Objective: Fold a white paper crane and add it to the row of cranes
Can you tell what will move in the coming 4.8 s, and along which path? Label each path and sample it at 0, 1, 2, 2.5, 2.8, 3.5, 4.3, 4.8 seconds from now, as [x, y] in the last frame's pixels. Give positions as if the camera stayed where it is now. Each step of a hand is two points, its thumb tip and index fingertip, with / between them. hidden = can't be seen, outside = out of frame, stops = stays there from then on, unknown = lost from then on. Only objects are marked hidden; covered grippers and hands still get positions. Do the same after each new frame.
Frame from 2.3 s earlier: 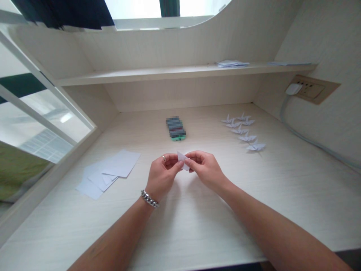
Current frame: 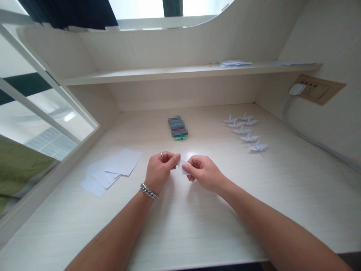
left hand: [180, 155]/[177, 162] [187, 164]/[186, 164] [187, 160]/[184, 160] [185, 160]/[184, 154] [185, 159]/[184, 155] [184, 159]/[182, 156] [183, 158]/[181, 157] [182, 156]/[179, 156]
right hand: [181, 166]/[187, 174] [185, 162]/[187, 165] [187, 159]/[186, 158] [186, 161]/[182, 154] [185, 161]/[185, 156] [188, 161]/[188, 157] [185, 163]/[185, 158] [184, 170]/[183, 166]

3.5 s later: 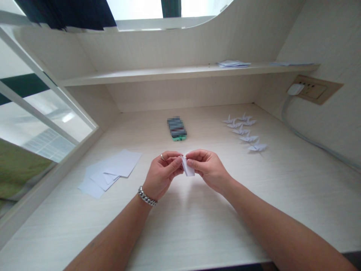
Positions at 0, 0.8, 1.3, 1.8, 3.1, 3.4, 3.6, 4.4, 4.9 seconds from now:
partly folded white paper: [188, 167] [187, 167] [183, 164] [179, 161] [185, 165] [186, 160] [183, 157] [186, 158] [187, 160]
left hand: [183, 159]/[181, 157] [183, 158]/[181, 158] [181, 156]/[179, 156] [175, 153]/[173, 154] [188, 163]/[180, 155] [188, 163]/[179, 153] [188, 164]/[177, 153] [188, 162]/[187, 167] [188, 162]/[186, 167]
right hand: [187, 162]/[188, 157] [184, 164]/[185, 159] [184, 170]/[183, 166] [184, 168]/[183, 165] [186, 160]/[188, 165] [188, 156]/[189, 162] [184, 161]/[186, 166] [185, 157]/[187, 164] [190, 152]/[189, 161]

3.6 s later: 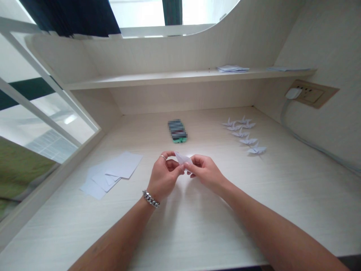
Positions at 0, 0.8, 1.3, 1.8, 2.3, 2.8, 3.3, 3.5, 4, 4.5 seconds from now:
partly folded white paper: [183, 160] [186, 160] [188, 162] [184, 162] [181, 164] [185, 167] [188, 163] [187, 167] [185, 166] [187, 160]
left hand: [188, 166]/[178, 156] [188, 164]/[187, 169] [189, 164]/[186, 169] [186, 162]/[183, 168] [179, 156]/[176, 163] [185, 160]/[183, 168] [181, 159]/[180, 154] [184, 163]/[184, 158] [185, 163]/[181, 160] [187, 164]/[179, 163]
right hand: [184, 163]/[187, 168] [186, 160]/[188, 166] [190, 154]/[189, 163] [182, 167]/[187, 172] [183, 173]/[189, 180] [182, 167]/[187, 170] [187, 162]/[189, 169] [186, 165]/[190, 172] [185, 165]/[188, 171] [182, 163]/[181, 168]

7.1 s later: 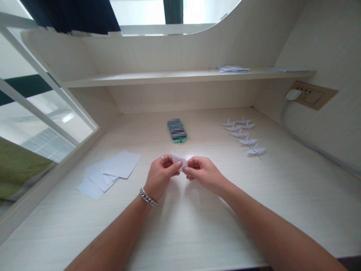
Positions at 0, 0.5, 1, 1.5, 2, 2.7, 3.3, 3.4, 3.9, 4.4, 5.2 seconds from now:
partly folded white paper: [180, 162] [184, 164] [183, 167] [185, 162] [185, 163] [186, 164] [185, 163] [185, 163] [185, 168] [186, 169] [188, 169]
left hand: [184, 163]/[179, 164] [188, 166]/[186, 166] [185, 160]/[185, 166] [186, 162]/[184, 167] [185, 162]/[183, 168] [187, 165]/[185, 167] [185, 164]/[181, 158] [186, 164]/[182, 160] [187, 166]/[184, 164] [188, 167]/[185, 165] [186, 168]/[185, 168]
right hand: [181, 169]/[186, 171] [185, 163]/[186, 161] [187, 158]/[188, 161] [182, 166]/[187, 166] [182, 167]/[186, 173] [187, 162]/[187, 157] [187, 162]/[185, 159] [187, 163]/[185, 159] [185, 166]/[184, 164] stops

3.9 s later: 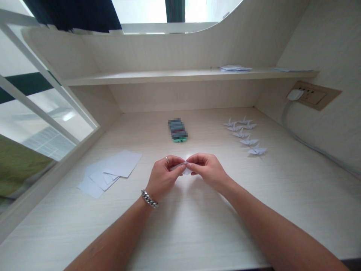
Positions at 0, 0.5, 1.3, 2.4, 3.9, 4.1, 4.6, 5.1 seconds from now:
left hand: [188, 166]/[185, 164] [189, 166]/[185, 165] [187, 168]/[186, 168] [187, 166]/[185, 163] [186, 162]/[183, 156] [186, 162]/[181, 157] [185, 163]/[179, 159] [187, 164]/[180, 160]

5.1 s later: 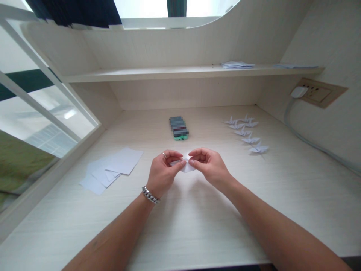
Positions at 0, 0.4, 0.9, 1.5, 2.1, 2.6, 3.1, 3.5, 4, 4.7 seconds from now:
left hand: [188, 162]/[181, 158] [187, 162]/[181, 158] [186, 160]/[185, 155] [189, 165]/[182, 160] [191, 167]/[187, 162] [189, 169]/[189, 161] [189, 167]/[187, 161] [191, 168]/[188, 161] [190, 167]/[188, 161] [186, 166]/[184, 162]
right hand: [187, 162]/[189, 156] [187, 161]/[189, 157] [189, 162]/[191, 158] [189, 167]/[190, 162] [190, 167]/[191, 161] [193, 167]/[196, 160] [193, 166]/[195, 158] [192, 167]/[193, 162] [193, 164]/[193, 160] [191, 167]/[190, 164]

